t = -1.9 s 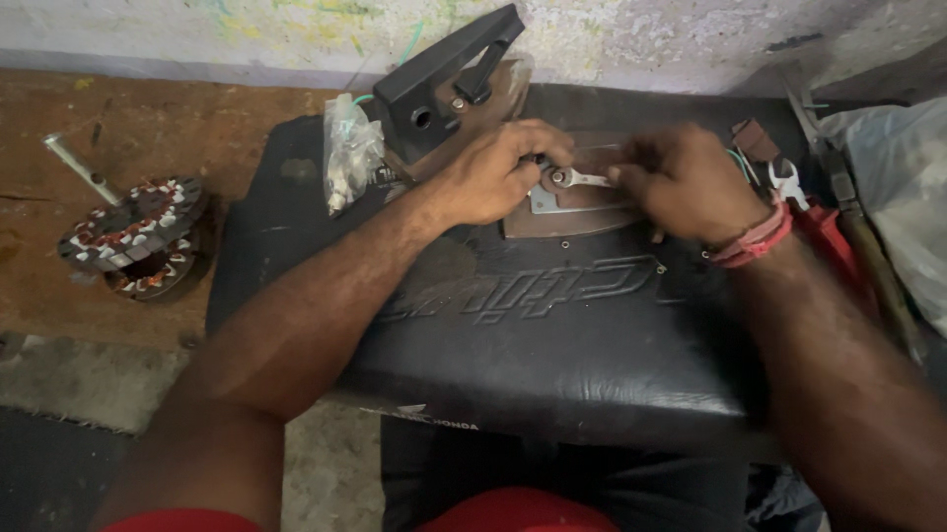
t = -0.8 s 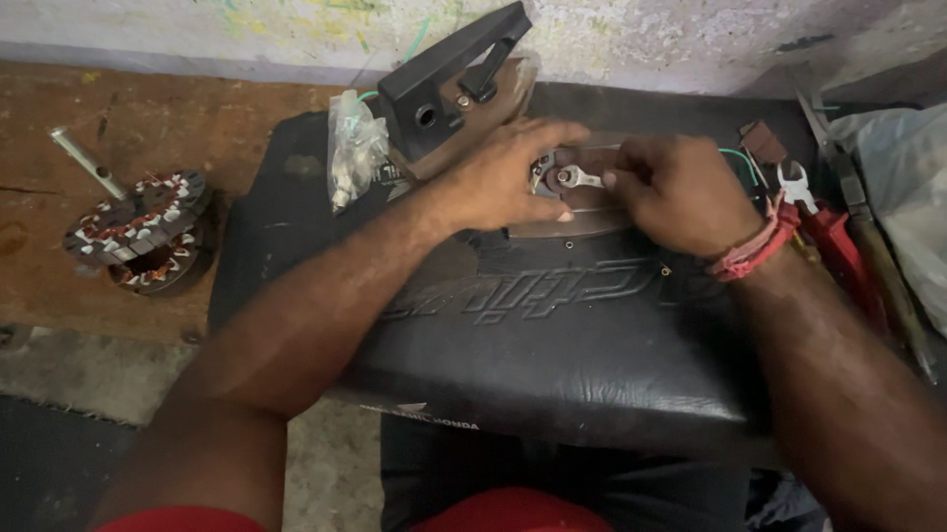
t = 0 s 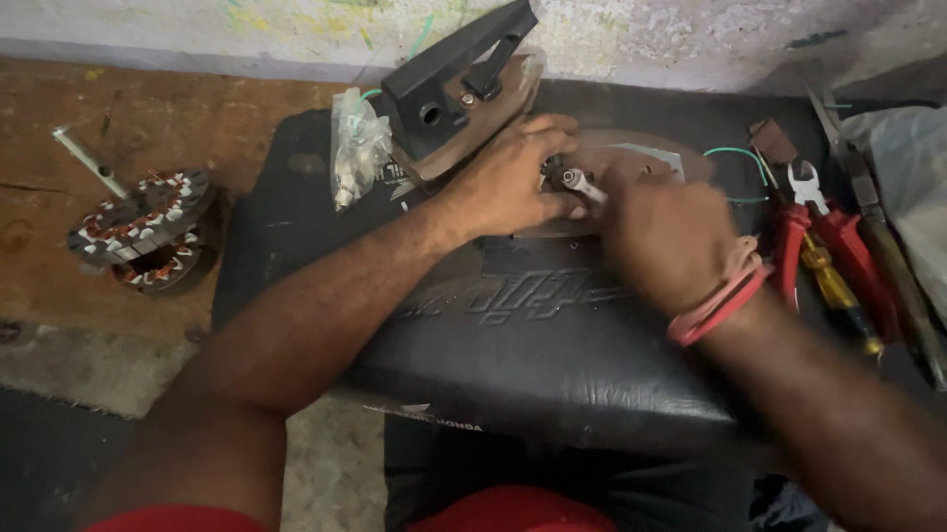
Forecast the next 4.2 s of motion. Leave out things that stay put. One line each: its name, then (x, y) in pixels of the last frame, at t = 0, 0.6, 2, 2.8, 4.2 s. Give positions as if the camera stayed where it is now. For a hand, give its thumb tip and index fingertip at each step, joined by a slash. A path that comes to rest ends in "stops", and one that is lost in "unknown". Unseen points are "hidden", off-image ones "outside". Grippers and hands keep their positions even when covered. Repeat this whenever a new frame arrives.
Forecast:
small silver open-end wrench: (592, 192) (616, 170) (584, 201) (594, 173) (598, 173)
right hand: (611, 202)/(615, 183) (638, 171)/(643, 177) (586, 222)/(598, 199) (607, 159)/(640, 148) (615, 163)/(640, 153)

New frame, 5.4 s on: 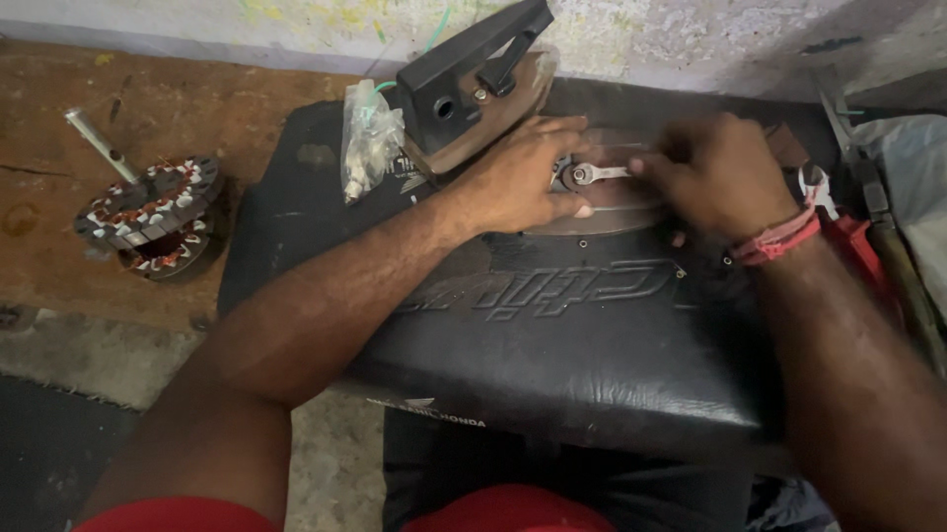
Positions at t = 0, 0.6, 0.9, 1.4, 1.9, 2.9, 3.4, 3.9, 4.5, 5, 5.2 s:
small silver open-end wrench: (610, 173) (644, 169) (614, 181) (596, 195) (591, 200) (603, 173) (607, 179) (611, 186) (602, 173) (604, 176) (599, 192)
right hand: (633, 161)/(655, 160) (658, 195)/(667, 205) (642, 174)/(657, 193) (608, 206)/(625, 199) (603, 221)/(602, 217) (617, 160)/(649, 148) (625, 186)/(628, 167) (620, 211)/(622, 206) (619, 166)/(646, 159) (629, 172)/(650, 167) (627, 207)/(631, 183)

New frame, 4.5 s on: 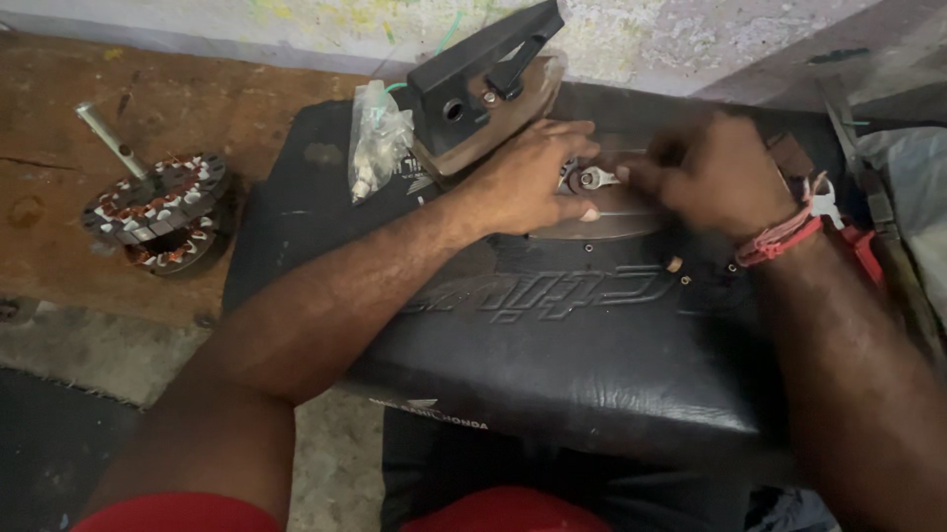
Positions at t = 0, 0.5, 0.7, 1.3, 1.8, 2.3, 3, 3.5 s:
small silver open-end wrench: (610, 177) (613, 180) (607, 197) (633, 179) (608, 180) (616, 180) (607, 189) (633, 183)
right hand: (627, 171)/(654, 165) (638, 178)/(659, 172) (634, 212)/(640, 188) (652, 182)/(661, 178) (622, 164)/(669, 154) (636, 180)/(659, 171) (635, 196)/(635, 187) (644, 196)/(654, 200)

